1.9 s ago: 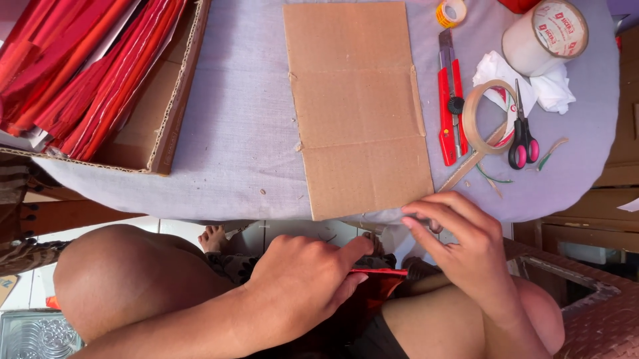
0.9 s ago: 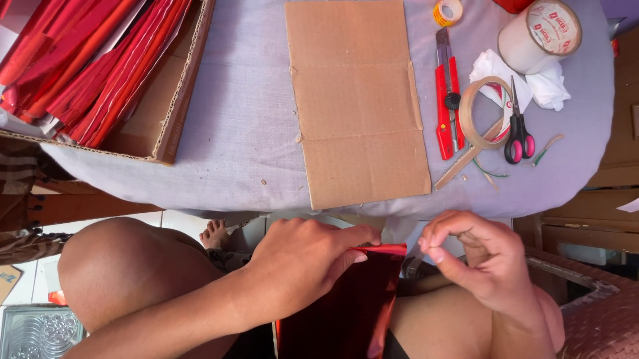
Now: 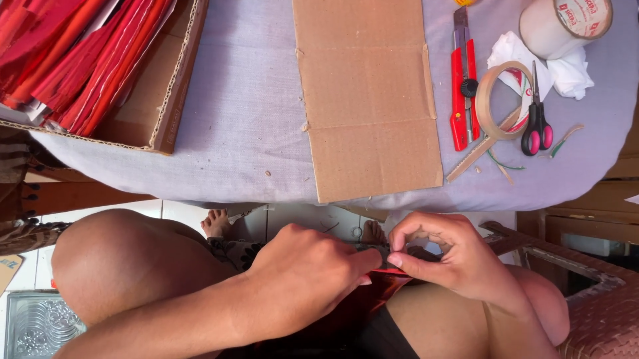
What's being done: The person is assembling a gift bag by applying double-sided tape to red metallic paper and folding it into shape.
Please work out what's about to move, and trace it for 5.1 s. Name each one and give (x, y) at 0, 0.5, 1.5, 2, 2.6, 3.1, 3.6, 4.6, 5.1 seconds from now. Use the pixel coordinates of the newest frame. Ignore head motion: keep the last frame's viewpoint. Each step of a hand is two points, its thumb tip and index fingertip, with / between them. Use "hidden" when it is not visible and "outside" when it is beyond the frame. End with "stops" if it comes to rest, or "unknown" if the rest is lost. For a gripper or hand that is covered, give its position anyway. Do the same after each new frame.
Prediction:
red foil-covered cardboard panel: (359, 301) (397, 301) (379, 201) (389, 173) (387, 130) (426, 108) (388, 145) (332, 292) (276, 227)
left hand: (360, 277)/(353, 269) (356, 300)/(362, 292) (319, 130)/(336, 156) (287, 97)/(297, 148) (231, 84)/(276, 118) (271, 114)/(256, 67) (342, 161)/(325, 129) (301, 272)/(330, 271) (323, 281)/(332, 282)
right hand: (396, 264)/(399, 252) (393, 293)/(397, 294) (484, 192)/(478, 171) (486, 180)/(462, 155) (554, 159)/(495, 121) (445, 181)/(445, 215) (420, 208)/(411, 189) (396, 212)/(391, 194) (422, 189)/(420, 172)

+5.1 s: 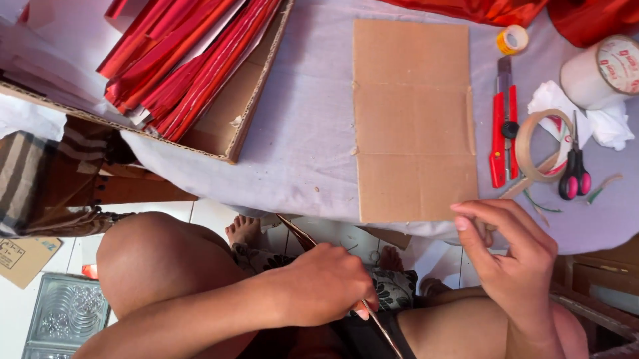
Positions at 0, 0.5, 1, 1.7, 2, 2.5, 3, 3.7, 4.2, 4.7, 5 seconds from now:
red foil-covered cardboard panel: (312, 245) (300, 242) (277, 243) (402, 258) (432, 258) (425, 298) (417, 291) (437, 294) (413, 285) (408, 284) (395, 280)
left hand: (353, 303)/(361, 306) (345, 282)/(338, 285) (335, 268)/(333, 273) (378, 245)/(379, 231) (416, 231)/(410, 168) (447, 264)/(422, 257) (429, 268)/(398, 253) (414, 283)/(406, 276) (415, 256)/(389, 247) (411, 262)/(388, 249) (409, 237)/(388, 231)
right hand: (459, 225)/(459, 208) (334, 211)/(327, 193) (331, 208)/(326, 200) (491, 278)/(538, 200) (484, 266)/(576, 231) (518, 270)/(531, 258) (466, 287)/(482, 271) (455, 275)/(457, 272) (497, 266)/(505, 255) (427, 269)/(434, 262) (431, 263)/(423, 252)

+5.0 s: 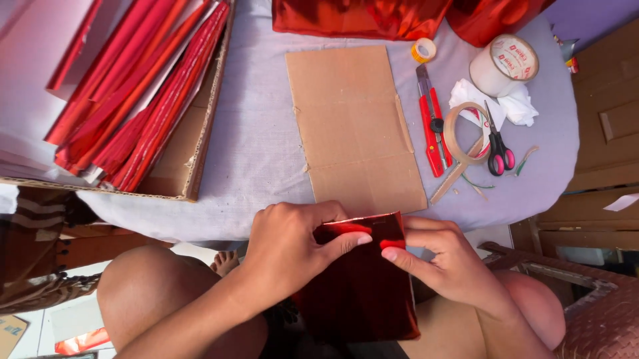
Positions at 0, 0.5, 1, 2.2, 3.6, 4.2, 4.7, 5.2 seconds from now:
red foil-covered cardboard panel: (357, 279) (360, 212) (362, 187) (329, 142) (329, 135) (346, 92) (366, 83) (346, 88)
narrow beige tape roll: (467, 133) (467, 133) (467, 133) (467, 133) (467, 133) (477, 121) (488, 96) (387, 147)
left hand: (359, 236)/(341, 235) (290, 156)/(297, 164) (283, 138)/(290, 147) (335, 156)/(320, 105) (316, 128)/(310, 85) (319, 79)/(317, 63) (345, 83)/(339, 73) (395, 215)/(395, 179)
right hand: (388, 256)/(381, 248) (436, 221)/(432, 190) (433, 180)/(429, 156) (346, 147)/(353, 93) (355, 130)/(344, 102) (456, 140)/(472, 117) (459, 140)/(476, 115) (379, 202)/(381, 184)

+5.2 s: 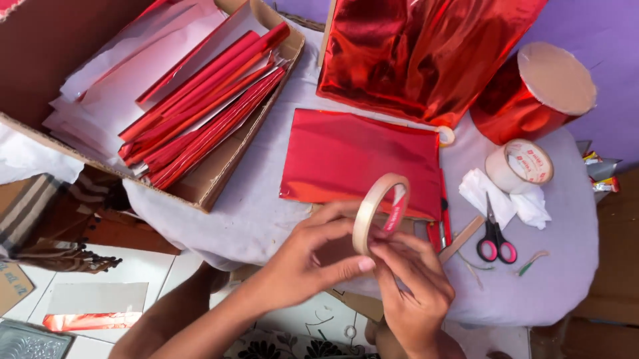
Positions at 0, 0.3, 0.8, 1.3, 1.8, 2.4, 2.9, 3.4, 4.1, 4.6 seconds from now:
narrow beige tape roll: (381, 214) (356, 269) (379, 270) (364, 262) (359, 269) (356, 270) (360, 294) outside (288, 322) (295, 326)
left hand: (372, 270)/(381, 241) (366, 324)/(367, 221) (366, 295)/(393, 243) (344, 292)/(376, 230) (348, 304)/(377, 239) (341, 308)/(373, 239) (350, 340)/(381, 270) outside/(343, 328) (293, 298)/(298, 297) (293, 292)/(306, 289)
right hand: (370, 262)/(372, 245) (362, 316)/(352, 302) (404, 327)/(420, 265) (371, 311)/(401, 275) (372, 307)/(392, 283) (380, 302)/(400, 292) (390, 303)/(409, 294) (364, 318)/(369, 305) (289, 255)/(285, 239) (316, 259)/(315, 244)

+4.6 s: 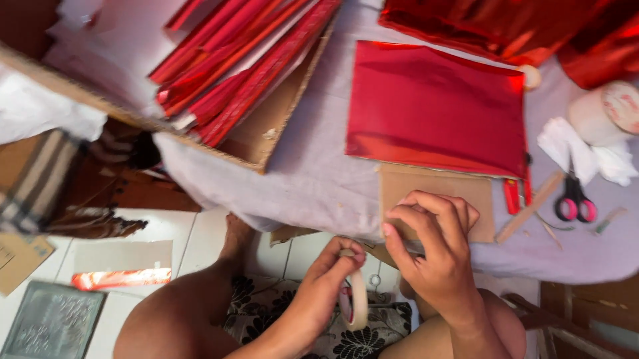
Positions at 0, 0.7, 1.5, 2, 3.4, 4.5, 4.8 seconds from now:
narrow beige tape roll: (352, 294) (331, 280) (370, 291) (355, 309) (360, 319) (393, 315) (393, 315)
black and pink scissors: (573, 191) (587, 205) (608, 205) (437, 296) (453, 293) (456, 306) (459, 311)
left hand: (351, 262)/(363, 257) (330, 252)/(343, 253) (367, 251)/(377, 254) (360, 270)/(372, 274) (388, 319)/(383, 301) (419, 331)/(409, 259) (416, 328)/(411, 264)
right hand: (386, 229)/(389, 213) (579, 249)/(586, 227) (582, 250)/(609, 239) (431, 316)/(426, 283) (445, 319)/(438, 296) (420, 322)/(433, 288) (420, 327)/(435, 295)

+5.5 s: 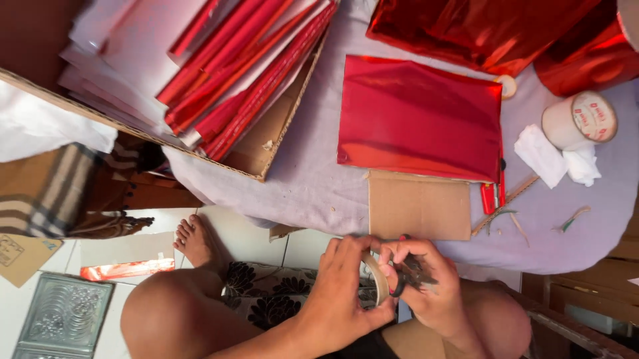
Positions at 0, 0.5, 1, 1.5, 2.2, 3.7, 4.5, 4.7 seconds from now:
narrow beige tape roll: (370, 280) (317, 285) (315, 279) (310, 279) (305, 283) (316, 313) (421, 302) (445, 288)
black and pink scissors: (411, 273) (358, 235) (349, 217) (367, 251) (384, 271) (393, 276) (479, 276) (487, 248)
left hand: (390, 302)/(381, 243) (334, 282)/(332, 256) (332, 246)/(339, 257) (325, 243)/(343, 264) (324, 246)/(339, 267) (346, 291)/(351, 290) (452, 298)/(442, 279) (467, 270)/(464, 268)
right hand: (385, 275)/(397, 261) (337, 232)/(350, 219) (354, 214)/(345, 189) (378, 276)/(391, 274) (381, 298)/(411, 293) (370, 275)/(369, 258) (456, 271)/(477, 260) (481, 254)/(492, 238)

